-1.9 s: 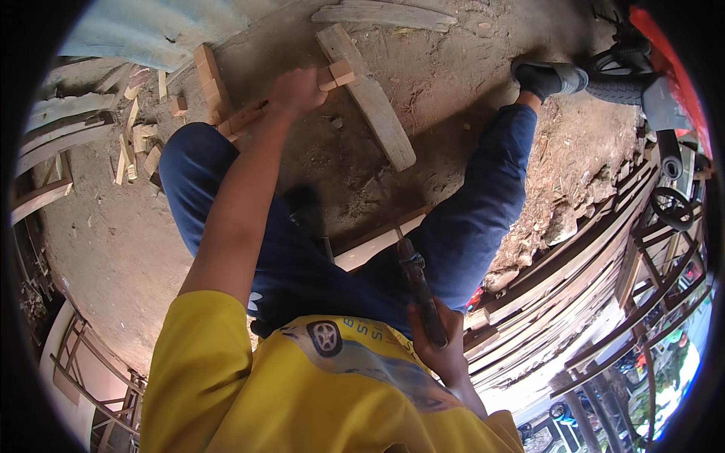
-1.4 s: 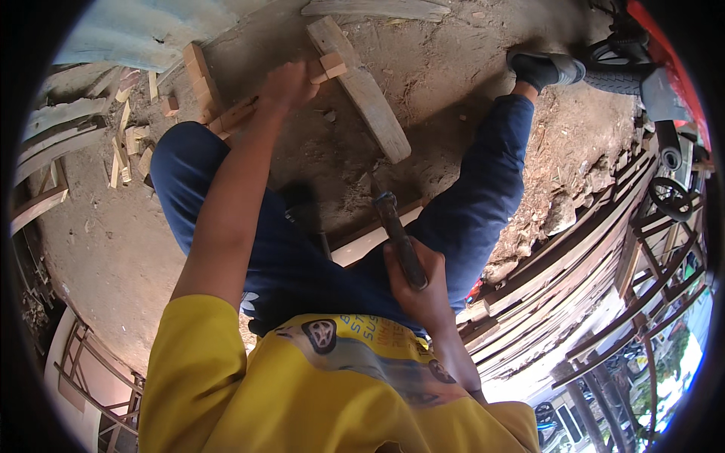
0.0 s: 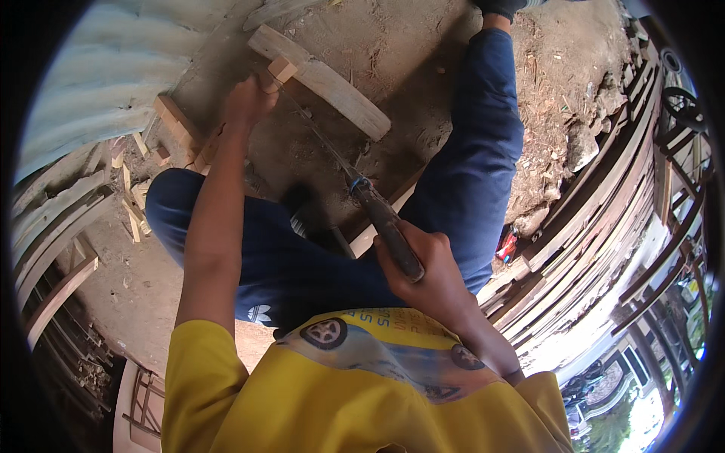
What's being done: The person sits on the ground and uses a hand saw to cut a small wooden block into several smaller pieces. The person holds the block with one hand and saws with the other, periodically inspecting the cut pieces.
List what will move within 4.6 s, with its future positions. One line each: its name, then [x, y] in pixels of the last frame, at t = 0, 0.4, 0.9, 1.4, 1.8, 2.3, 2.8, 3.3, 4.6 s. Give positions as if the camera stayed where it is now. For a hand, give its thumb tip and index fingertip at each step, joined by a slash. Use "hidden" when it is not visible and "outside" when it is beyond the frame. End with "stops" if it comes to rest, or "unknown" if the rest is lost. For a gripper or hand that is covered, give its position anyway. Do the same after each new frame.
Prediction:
hand saw: [355, 180] [390, 211] [377, 202] [356, 174] [350, 163] [384, 211] [362, 186] [368, 170] [380, 188]
notched wooden stick: [236, 116] [233, 104] [232, 106] [238, 106] stops
right hand: [388, 248]/[391, 249] [422, 281]/[424, 279] [401, 261]/[404, 262] [389, 241]/[393, 246] [382, 234]/[387, 241] [397, 254]/[404, 261] [383, 244]/[391, 255] [385, 225]/[394, 235] [400, 241]/[409, 252]

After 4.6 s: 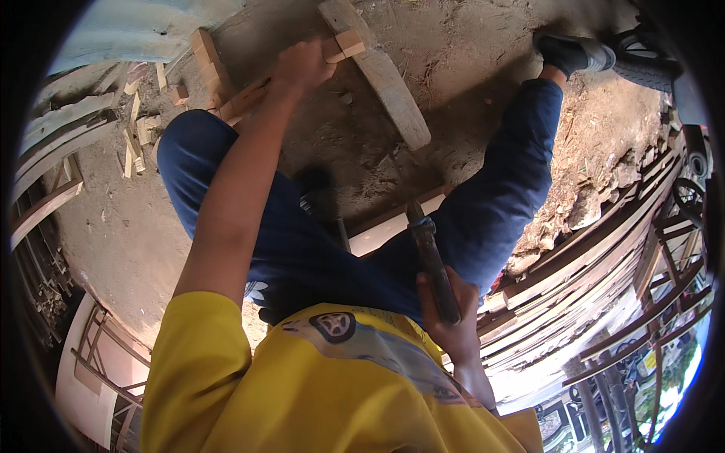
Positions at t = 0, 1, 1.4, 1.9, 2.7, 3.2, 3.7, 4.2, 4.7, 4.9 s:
hand saw: [415, 212] [412, 224] [407, 201] [409, 203] [410, 216] [401, 201] [394, 208] [390, 172] [394, 154] [403, 157]
notched wooden stick: [287, 78] [290, 81] [287, 79] [294, 77] [298, 75] [288, 70] [288, 61] [277, 58] [279, 62] [285, 63]
left hand: [331, 64]/[317, 54] [333, 69]/[318, 58] [338, 64]/[321, 49] [323, 36]/[316, 45] [324, 32]/[318, 41] [323, 35]/[316, 41] [323, 37]/[322, 47] [310, 33]/[303, 37] [327, 55]/[311, 44] [334, 55]/[317, 45]
right hand: [419, 268]/[423, 281] [415, 281]/[417, 285] [409, 257]/[413, 265] [415, 261]/[418, 272] [417, 278]/[423, 291] [409, 275]/[412, 271] [404, 288]/[409, 283] [399, 244]/[404, 238] [405, 219]/[407, 215] [415, 221]/[418, 226]

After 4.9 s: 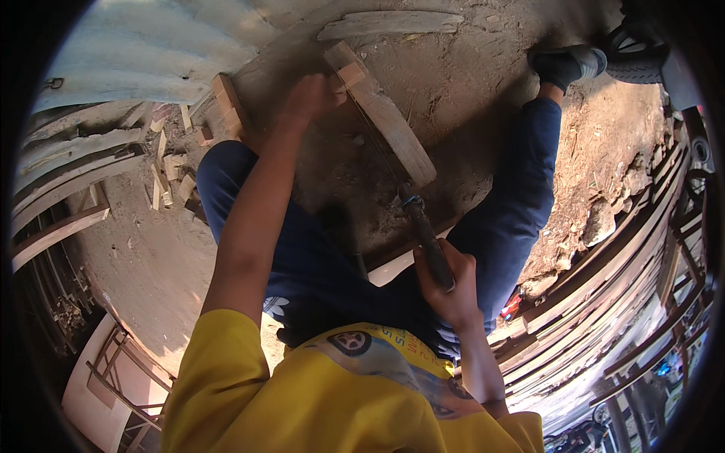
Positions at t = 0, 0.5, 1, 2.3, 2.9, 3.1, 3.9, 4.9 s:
hand saw: [406, 194] [407, 209] [418, 238] [425, 240] [422, 238] [419, 224] [424, 252] [406, 229]
notched wooden stick: [297, 110] [304, 121] [309, 120] [310, 118] [306, 119] [303, 118] [298, 118] [288, 118]
left hand: [341, 99]/[325, 91] [341, 111]/[325, 101] [343, 109]/[325, 102] [343, 107]/[326, 100] [343, 107]/[324, 98] [342, 107]/[324, 99] [337, 109]/[319, 100] [327, 110]/[314, 101]
right hand: [420, 252]/[424, 256] [421, 267]/[427, 274] [428, 301]/[431, 304] [434, 297]/[438, 299] [434, 298]/[435, 292] [433, 293]/[432, 289] [432, 308]/[433, 314] [424, 304]/[426, 298]

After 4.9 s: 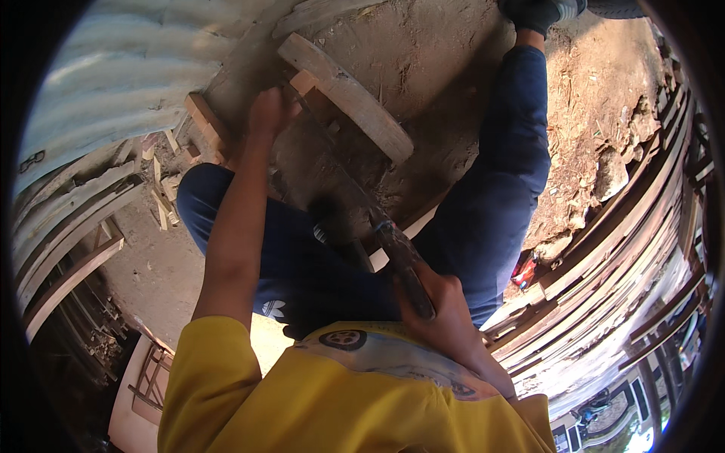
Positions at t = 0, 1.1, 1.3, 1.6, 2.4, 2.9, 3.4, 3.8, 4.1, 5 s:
hand saw: [377, 217] [404, 243] [370, 201] [369, 201] [390, 241] [382, 218] [384, 223] [389, 231] [390, 235] [368, 207]
right hand: [406, 293]/[407, 286] [421, 299]/[419, 285] [404, 277]/[398, 258] [404, 276]/[401, 264] [410, 294]/[411, 292] [406, 283]/[406, 282] [407, 284]/[409, 286] [407, 286]/[408, 287] [408, 294]/[411, 296] [397, 279]/[397, 272]

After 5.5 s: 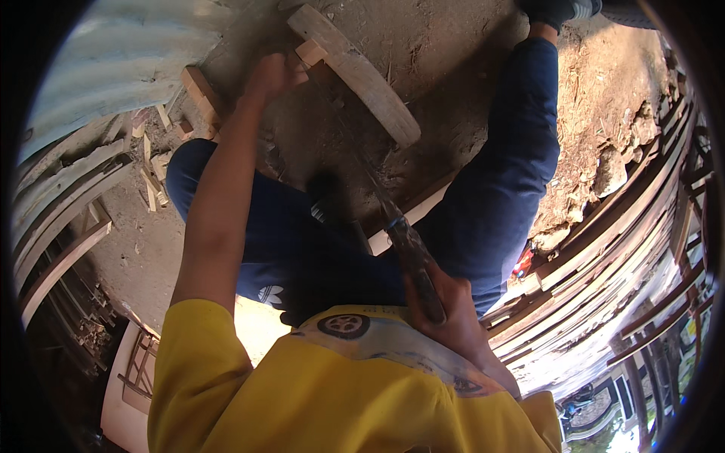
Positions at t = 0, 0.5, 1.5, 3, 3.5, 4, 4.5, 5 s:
hand saw: [391, 213] [382, 197] [375, 190] [403, 233] [377, 168] [406, 230] [374, 178] [388, 213]
right hand: [410, 280]/[409, 263] [407, 271]/[407, 262] [399, 270]/[400, 259] [414, 280]/[412, 265] [405, 257]/[401, 238] [414, 277]/[417, 269] [403, 253]/[399, 234] [400, 277]/[404, 274]

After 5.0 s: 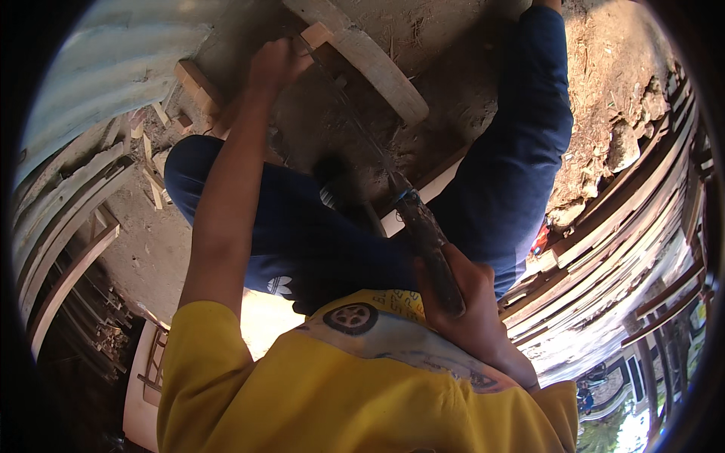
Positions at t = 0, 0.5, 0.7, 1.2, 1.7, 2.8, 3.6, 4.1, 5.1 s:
hand saw: [401, 189] [405, 191] [404, 214] [384, 160] [405, 227] [410, 171] [453, 239] [464, 74] [449, 80]
notched wooden stick: [265, 78] [265, 79] [270, 77] [275, 77] [278, 76] [272, 77] [262, 73] [248, 92] [248, 92]
left hand: [306, 58]/[287, 50] [313, 54]/[289, 51] [318, 53]/[294, 49] [325, 55]/[308, 51] [324, 54]/[309, 49] [318, 55]/[301, 49] [310, 52]/[290, 35] [443, 418]/[415, 385] outside
right hand: [417, 257]/[422, 254] [419, 258]/[423, 260] [414, 275]/[419, 282] [415, 267]/[415, 236] [423, 324]/[426, 311] [429, 265]/[430, 262] [475, 313]/[476, 312] [470, 130]/[472, 141] [465, 130]/[467, 137]

